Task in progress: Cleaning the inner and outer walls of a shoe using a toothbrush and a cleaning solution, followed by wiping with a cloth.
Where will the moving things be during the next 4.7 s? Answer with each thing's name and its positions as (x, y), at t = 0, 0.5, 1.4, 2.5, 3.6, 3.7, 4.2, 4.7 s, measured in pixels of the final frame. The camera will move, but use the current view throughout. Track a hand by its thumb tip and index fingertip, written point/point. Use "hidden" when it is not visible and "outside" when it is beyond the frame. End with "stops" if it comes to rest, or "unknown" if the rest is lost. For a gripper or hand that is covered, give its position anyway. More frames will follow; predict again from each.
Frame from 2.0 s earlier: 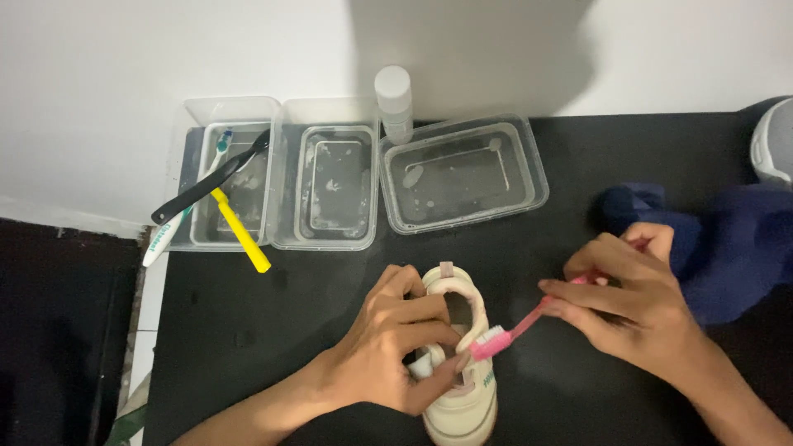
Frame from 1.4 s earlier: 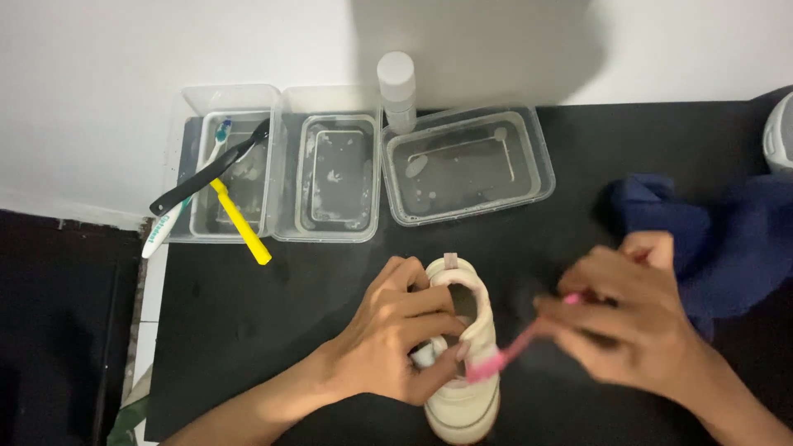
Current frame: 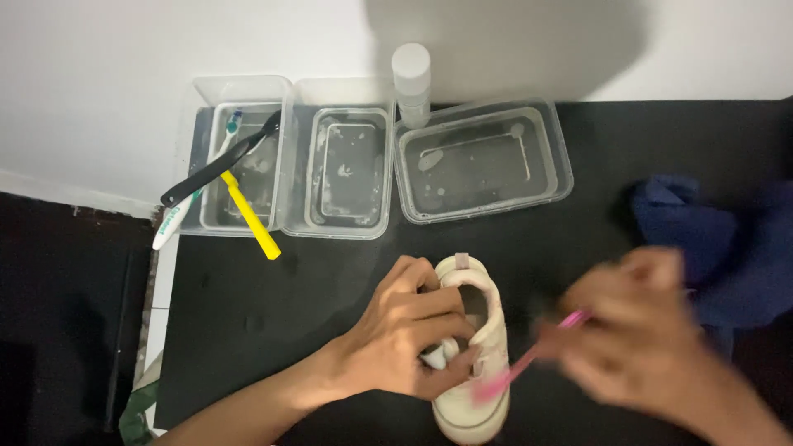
pink toothbrush: (539, 349) (553, 322) (645, 298) (593, 383) (535, 396) (521, 399) (564, 385) outside
dark blue cloth: (725, 250) (725, 250) (721, 264) (553, 336) (564, 323) (564, 322) (589, 293) (577, 322)
left hand: (481, 347)/(458, 345) (480, 345)/(459, 347) (480, 344)/(463, 342) (466, 341)/(463, 342) (481, 360)/(475, 338) (466, 358)/(488, 331) (492, 367)/(482, 334) (462, 359)/(489, 326)
right hand: (537, 332)/(551, 345) (551, 327)/(556, 338) (650, 267)/(641, 257) (584, 348)/(572, 316) (552, 376)/(510, 348) (530, 370)/(506, 357) (580, 354)/(550, 317) (539, 443)/(503, 414)

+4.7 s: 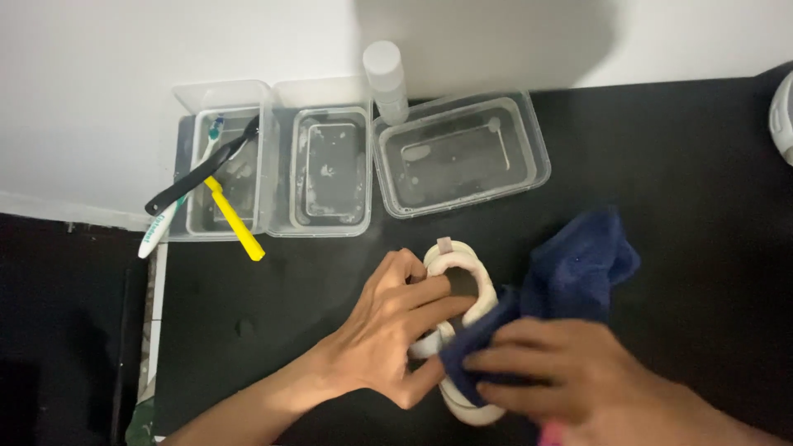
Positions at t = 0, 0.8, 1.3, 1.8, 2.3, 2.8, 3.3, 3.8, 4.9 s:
pink toothbrush: (553, 434) (653, 420) (674, 387) outside (649, 386) (514, 380) (633, 305) (553, 399) (366, 186)
small cream sneaker: (465, 333) (462, 325) (453, 343) (466, 353) (469, 342) (480, 348) (492, 349) (478, 333) hidden
dark blue cloth: (551, 304) (546, 317) (559, 337) (558, 311) (652, 184) stops
left hand: (448, 347)/(473, 314) (482, 378)/(520, 354) (396, 310)/(400, 299) (438, 290)/(448, 277) (441, 323)/(458, 300) (456, 340)/(460, 309) (486, 365)/(462, 344) (488, 390)/(476, 330) unknown
right hand: (522, 424)/(490, 399) (512, 439)/(517, 410) (590, 327)/(581, 323) (528, 429)/(559, 418) (600, 310)/(593, 303) (491, 345)/(492, 318) (514, 345)/(518, 309) (515, 368)/(513, 356) (432, 185)/(390, 182)

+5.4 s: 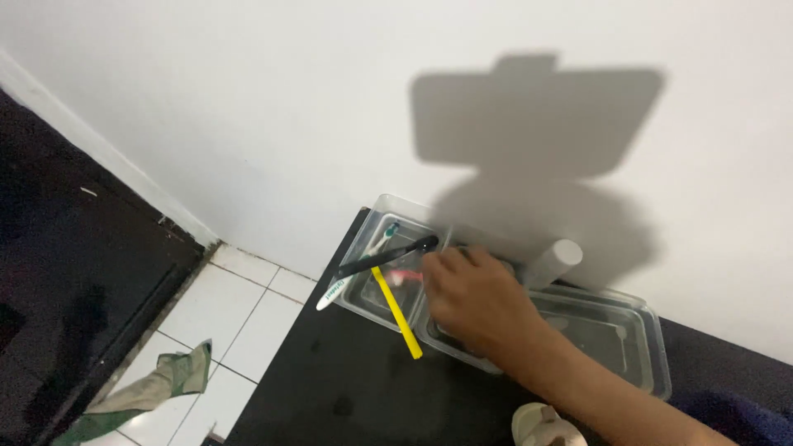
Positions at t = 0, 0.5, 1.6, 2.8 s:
pink toothbrush: (424, 278) (540, 309) (632, 408) outside
right hand: (450, 279)/(444, 286) (585, 332)/(560, 314) outside/(650, 416) outside/(688, 439)

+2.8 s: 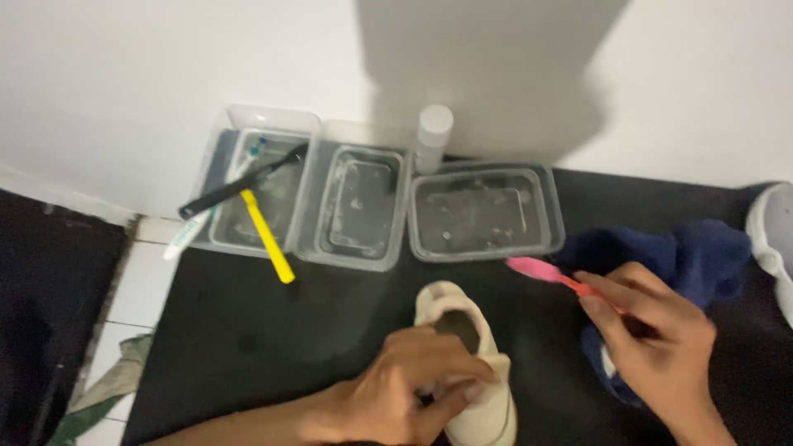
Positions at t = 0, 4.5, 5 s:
pink toothbrush: (577, 287) (578, 393) (554, 398)
left hand: (481, 387)/(492, 379) (486, 376)/(480, 391) (488, 378)/(486, 390)
right hand: (586, 293)/(577, 279) (559, 381)/(553, 399) (579, 388)/(560, 394)

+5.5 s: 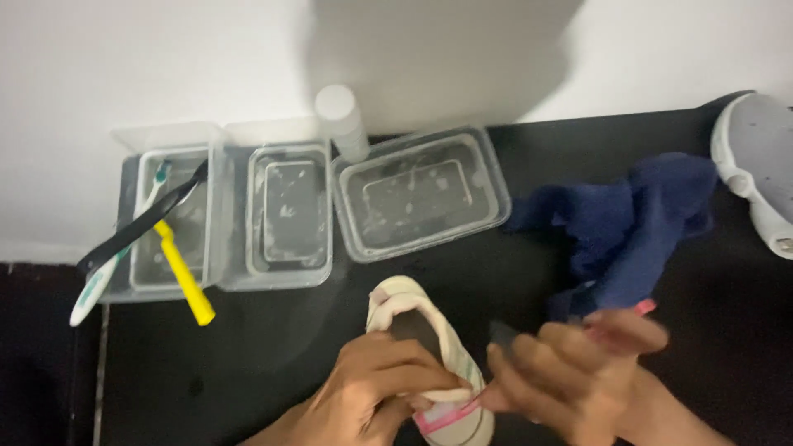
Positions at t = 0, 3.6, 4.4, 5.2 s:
pink toothbrush: (527, 375) (593, 273) (557, 420) (653, 331)
small cream sneaker: (432, 365) (425, 372) (422, 378) (420, 372)
dark blue cloth: (626, 229) (626, 229) (537, 340) (532, 314)
left hand: (434, 386)/(466, 380) (424, 378)/(446, 384) (428, 380)/(453, 382) (418, 375)/(447, 384)
right hand: (487, 388)/(496, 349) (596, 290)/(593, 267) (488, 426)/(480, 414) (558, 293)/(567, 288)

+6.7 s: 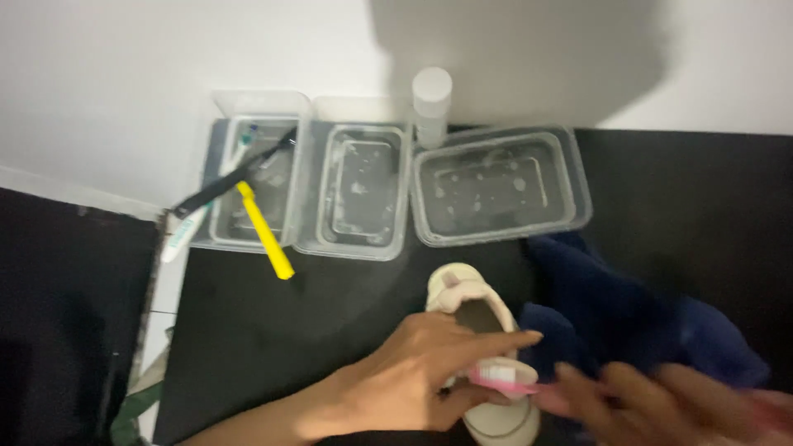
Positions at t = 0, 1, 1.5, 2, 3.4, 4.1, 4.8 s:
pink toothbrush: (607, 394) (619, 381) (656, 344) (629, 345) (621, 391) (577, 362) (587, 357)
small cream sneaker: (486, 359) (489, 358) (486, 354) (487, 352) (500, 345) stops
left hand: (492, 388)/(532, 336) (499, 382)/(516, 332) (509, 386)/(514, 309) (505, 386)/(500, 296) (491, 354)/(517, 327) (482, 347)/(512, 326) (482, 341)/(512, 307)
right hand: (553, 402)/(574, 372) (544, 385)/(575, 357) (671, 349)/(627, 348) (616, 379)/(585, 330) (630, 399)/(616, 331) (588, 384)/(557, 344) (556, 357)/(573, 333)

